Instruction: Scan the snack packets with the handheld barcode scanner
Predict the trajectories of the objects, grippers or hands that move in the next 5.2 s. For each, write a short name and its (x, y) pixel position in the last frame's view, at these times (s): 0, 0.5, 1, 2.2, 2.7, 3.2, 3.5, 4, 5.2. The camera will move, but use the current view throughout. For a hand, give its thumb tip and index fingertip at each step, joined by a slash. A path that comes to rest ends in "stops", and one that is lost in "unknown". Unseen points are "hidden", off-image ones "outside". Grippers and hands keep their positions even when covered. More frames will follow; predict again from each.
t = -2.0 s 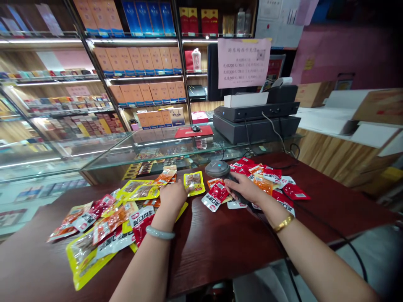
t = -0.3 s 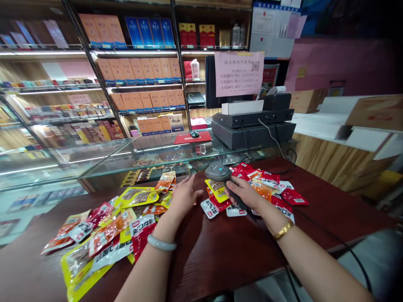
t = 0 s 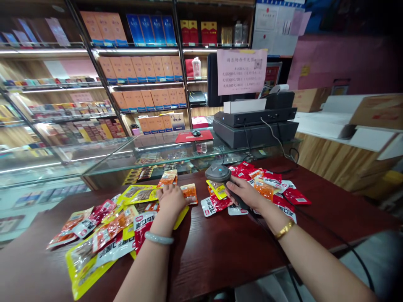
orange snack packet: (189, 194) (198, 183) (200, 184) (225, 203) stops
yellow snack packet: hidden hidden hidden (193, 197) (203, 205) (199, 189) (199, 190) (206, 183) (219, 183)
left hand: (191, 195)/(178, 194) (196, 189)/(190, 187) (203, 192)/(197, 187) (209, 208)/(212, 202) (196, 204)/(185, 196) (189, 188)/(187, 183) (190, 187)/(187, 184) (199, 180)/(193, 181) (207, 188)/(207, 183)

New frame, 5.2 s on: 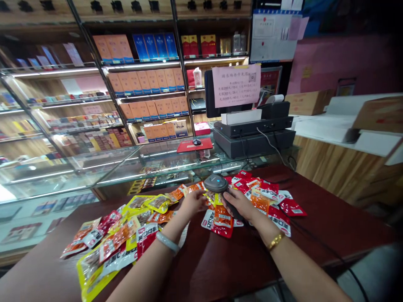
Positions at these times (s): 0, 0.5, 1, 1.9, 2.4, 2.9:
handheld barcode scanner: (220, 189) (219, 191) (215, 198) (229, 232) (220, 235) (228, 233)
orange snack packet: (196, 187) (198, 187) (203, 188) (213, 190) (234, 198) (234, 198)
orange snack packet: (178, 194) (178, 194) (178, 194) (178, 194) (178, 193) (186, 186)
left hand: (206, 199)/(206, 193) (197, 193)/(195, 189) unknown
right hand: (223, 192)/(225, 199) (220, 193)/(224, 201) (216, 202)/(220, 209) (226, 244)/(229, 250) (218, 246)/(222, 253) (225, 243)/(229, 249)

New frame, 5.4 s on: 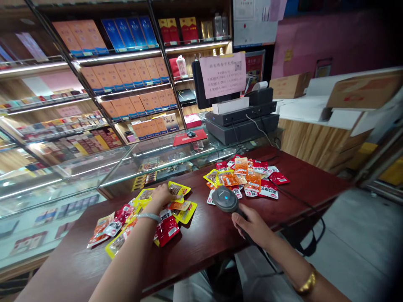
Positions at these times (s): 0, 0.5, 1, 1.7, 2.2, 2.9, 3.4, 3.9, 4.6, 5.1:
handheld barcode scanner: (230, 205) (230, 203) (221, 194) (238, 194) (228, 205) (231, 208) (224, 208) (232, 207) (240, 207) (226, 211)
yellow snack packet: (178, 190) (192, 182) (202, 182) (217, 174) (227, 169) stops
orange snack packet: (179, 206) (179, 206) (179, 206) (179, 206) (185, 204) (198, 203) (193, 198) (205, 190) (237, 172) (237, 172)
left hand: (178, 197)/(169, 190) (192, 188)/(186, 183) (202, 189)/(200, 183) unknown
right hand: (231, 213)/(233, 218) (230, 211)/(233, 216) (220, 200)/(223, 207) (238, 201)/(240, 209) (228, 213)/(232, 220) (232, 216)/(234, 221) (225, 216)/(229, 223) (232, 215)/(232, 218) (240, 214)/(242, 220) (225, 220)/(229, 225)

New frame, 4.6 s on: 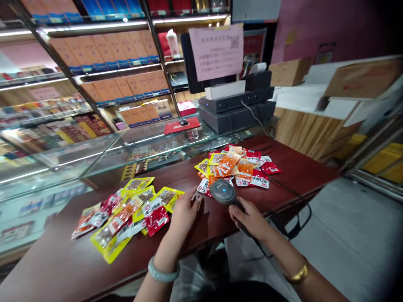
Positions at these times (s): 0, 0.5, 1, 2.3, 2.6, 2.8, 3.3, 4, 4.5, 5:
handheld barcode scanner: (228, 197) (213, 202) (212, 203) (222, 194) (237, 188) (241, 185) (233, 189) (205, 203) (205, 200) (208, 200)
yellow snack packet: (170, 198) (170, 198) (173, 195) (196, 180) (216, 162) (228, 151) (249, 159) stops
red and white snack packet: (155, 215) (155, 215) (155, 215) (155, 215) (155, 215) (155, 215) (155, 215) (152, 208) (168, 183) (177, 178)
left hand: (200, 197)/(198, 187) (197, 218)/(194, 201) (180, 200)/(163, 190) (199, 191)/(193, 189) (219, 171)/(212, 171) (229, 158)/(222, 157) (196, 196)/(195, 190) (154, 209)/(140, 207) (168, 186)/(166, 191) (177, 183)/(174, 188)
right hand: (227, 205)/(230, 209) (212, 210)/(217, 215) (211, 212)/(214, 215) (222, 201)/(224, 205) (236, 194)/(232, 195) (240, 191)/(236, 194) (233, 196)/(231, 198) (204, 212)/(207, 214) (205, 210)/(208, 215) (209, 209)/(211, 214)

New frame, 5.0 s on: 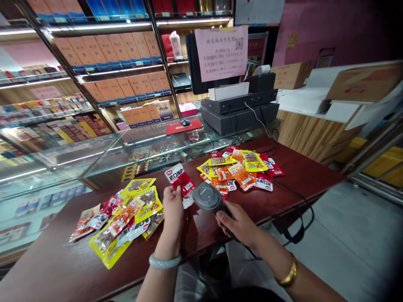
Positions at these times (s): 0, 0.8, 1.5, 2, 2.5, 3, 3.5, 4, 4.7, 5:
handheld barcode scanner: (213, 202) (232, 196) (211, 204) (216, 205) (218, 207) (227, 205) (226, 206) (211, 210) (244, 186) (246, 188)
red and white snack packet: (180, 180) (228, 152) (228, 152) (228, 152) (228, 152) hidden hidden hidden hidden hidden
yellow snack packet: (154, 223) (154, 223) (155, 223) (185, 211) (188, 210) (198, 211) (176, 220) (184, 210) (219, 171) (230, 159)
left hand: (181, 184)/(177, 189) (213, 180)/(209, 176) (153, 230)/(153, 231) (182, 222)/(185, 226) (193, 224)/(170, 205) (200, 228)/(203, 194) (179, 195)/(175, 200) (173, 190)/(171, 197) unknown
right hand: (215, 212)/(216, 217) (234, 203)/(231, 206) (212, 214)/(215, 219) (216, 213)/(218, 218) (219, 215)/(220, 219) (228, 213)/(228, 217) (226, 215)/(226, 220) (213, 220)/(215, 225) (245, 191)/(242, 200) (249, 193)/(245, 202)

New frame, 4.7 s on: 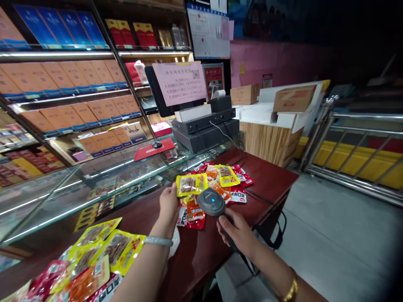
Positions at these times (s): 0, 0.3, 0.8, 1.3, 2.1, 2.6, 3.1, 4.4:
handheld barcode scanner: (217, 208) (219, 210) (189, 237) (189, 238) (199, 228) (205, 221) (212, 221) (168, 255)
yellow snack packet: (194, 195) (204, 179) (204, 179) (204, 179) (204, 179) (204, 179) hidden hidden
yellow snack packet: (121, 249) (121, 249) (121, 249) (142, 250) (162, 233) (173, 206) (200, 176) (200, 176)
orange snack packet: (88, 281) (88, 281) (88, 281) (88, 281) (88, 281) (88, 281) (88, 281) (141, 255)
red and white snack packet: (106, 291) (106, 291) (106, 291) (106, 291) (106, 291) (106, 291) (106, 291) (144, 287)
right hand: (217, 215)/(217, 223) (221, 216)/(221, 225) (188, 249)/(196, 256) (189, 250)/(196, 256) (199, 238)/(203, 244) (208, 229)/(208, 236) (214, 229)/(214, 235) (166, 268)/(178, 272)

